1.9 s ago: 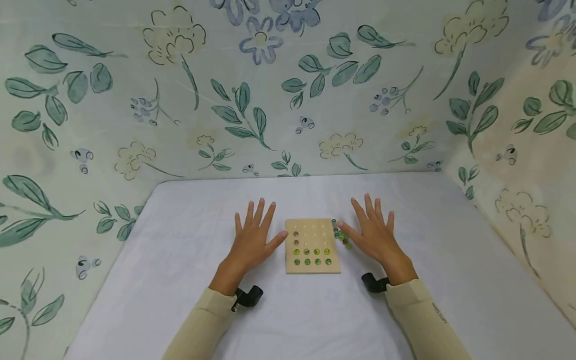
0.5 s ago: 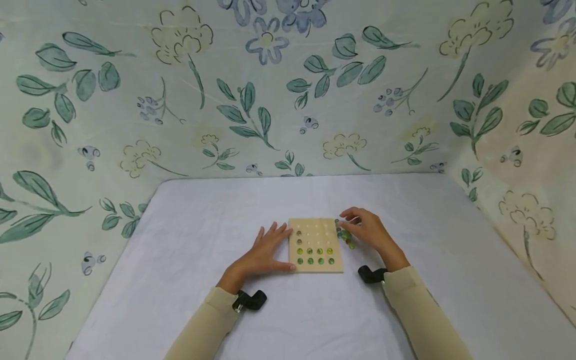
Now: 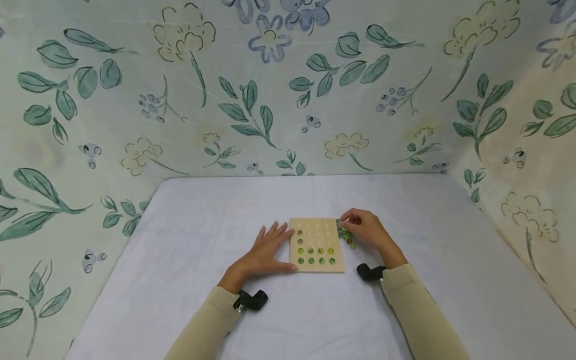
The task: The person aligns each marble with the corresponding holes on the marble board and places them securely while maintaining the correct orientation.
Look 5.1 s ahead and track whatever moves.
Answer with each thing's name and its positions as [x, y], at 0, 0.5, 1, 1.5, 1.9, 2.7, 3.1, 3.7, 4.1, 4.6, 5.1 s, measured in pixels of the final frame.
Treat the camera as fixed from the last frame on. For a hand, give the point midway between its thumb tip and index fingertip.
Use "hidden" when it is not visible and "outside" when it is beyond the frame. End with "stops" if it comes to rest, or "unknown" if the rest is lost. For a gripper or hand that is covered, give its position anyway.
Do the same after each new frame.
green glass marble: hidden hidden [340, 225] [340, 224] [340, 224] [340, 223] [340, 221] [322, 215] [310, 215] [302, 218] [300, 221]
right hand: [346, 223] [345, 223] [345, 223] [344, 223] [344, 224] [344, 223] [344, 220] [327, 215] [316, 216] [306, 218] [305, 221]

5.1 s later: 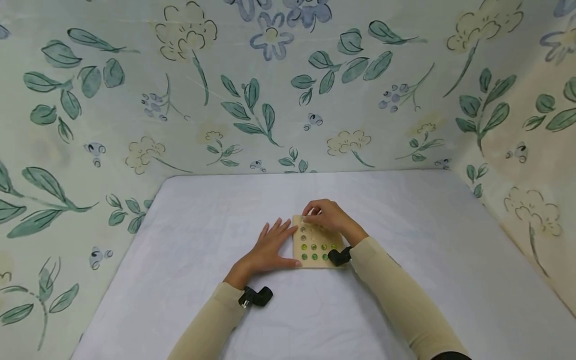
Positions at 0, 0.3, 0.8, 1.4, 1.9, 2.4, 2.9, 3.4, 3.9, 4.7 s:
right hand: [308, 218] [307, 220] [307, 221] [307, 221] [307, 220] [311, 215] [322, 212] [333, 214] [347, 216] [357, 223]

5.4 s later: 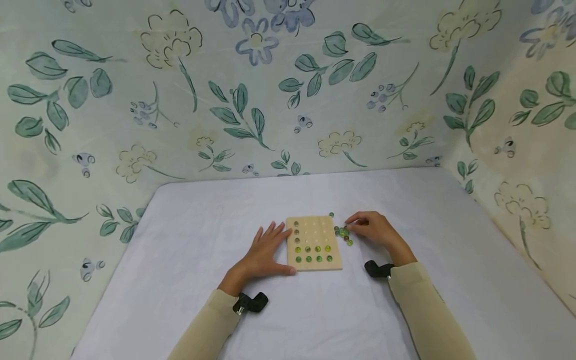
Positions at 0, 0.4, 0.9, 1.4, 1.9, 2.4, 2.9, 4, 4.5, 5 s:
dark amber glass marble: [347, 229] [346, 227] [345, 228] [345, 226] [343, 223] [340, 222] [331, 224] [308, 233] [307, 236] [306, 238]
right hand: [352, 226] [351, 228] [349, 228] [351, 227] [349, 224] [346, 223] [337, 225] [313, 234] [312, 237] [311, 239]

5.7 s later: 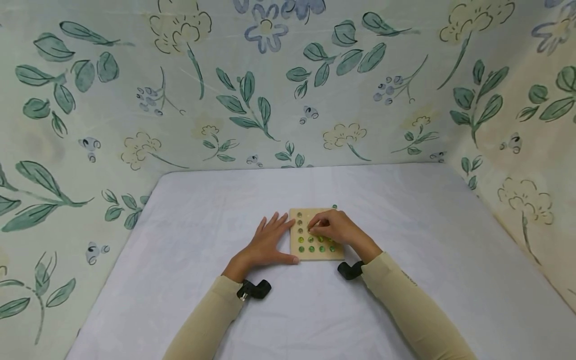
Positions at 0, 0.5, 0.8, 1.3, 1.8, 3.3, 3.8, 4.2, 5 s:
right hand: [314, 231] [314, 231] [314, 230] [314, 227] [319, 223] [349, 229] [353, 231] stops

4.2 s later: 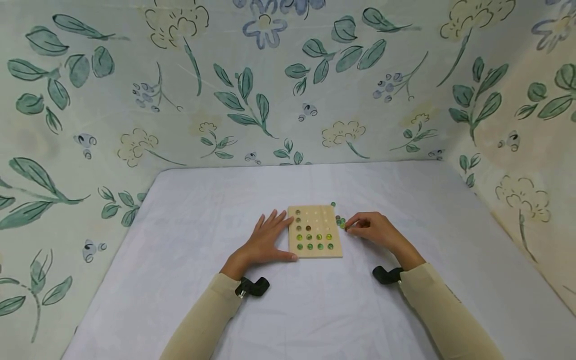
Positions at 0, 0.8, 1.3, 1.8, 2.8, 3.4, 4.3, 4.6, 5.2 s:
dark amber glass marble: [347, 229] [346, 229] [347, 229] [346, 229] [346, 227] [338, 225] [319, 226] stops
right hand: [352, 230] [352, 231] [352, 231] [352, 231] [352, 229] [342, 226] [323, 227] stops

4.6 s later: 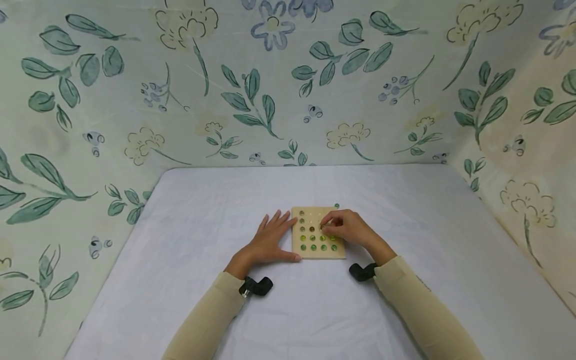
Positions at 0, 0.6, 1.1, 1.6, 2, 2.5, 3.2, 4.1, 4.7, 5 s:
green glass marble: [342, 219] [342, 219] [342, 219] [342, 219] [342, 219] [342, 219] [342, 218] [341, 216] [334, 223] [332, 228]
right hand: [327, 229] [326, 230] [333, 223] [346, 219] [349, 216] [348, 216] [347, 217] [346, 216] [340, 225] [338, 229]

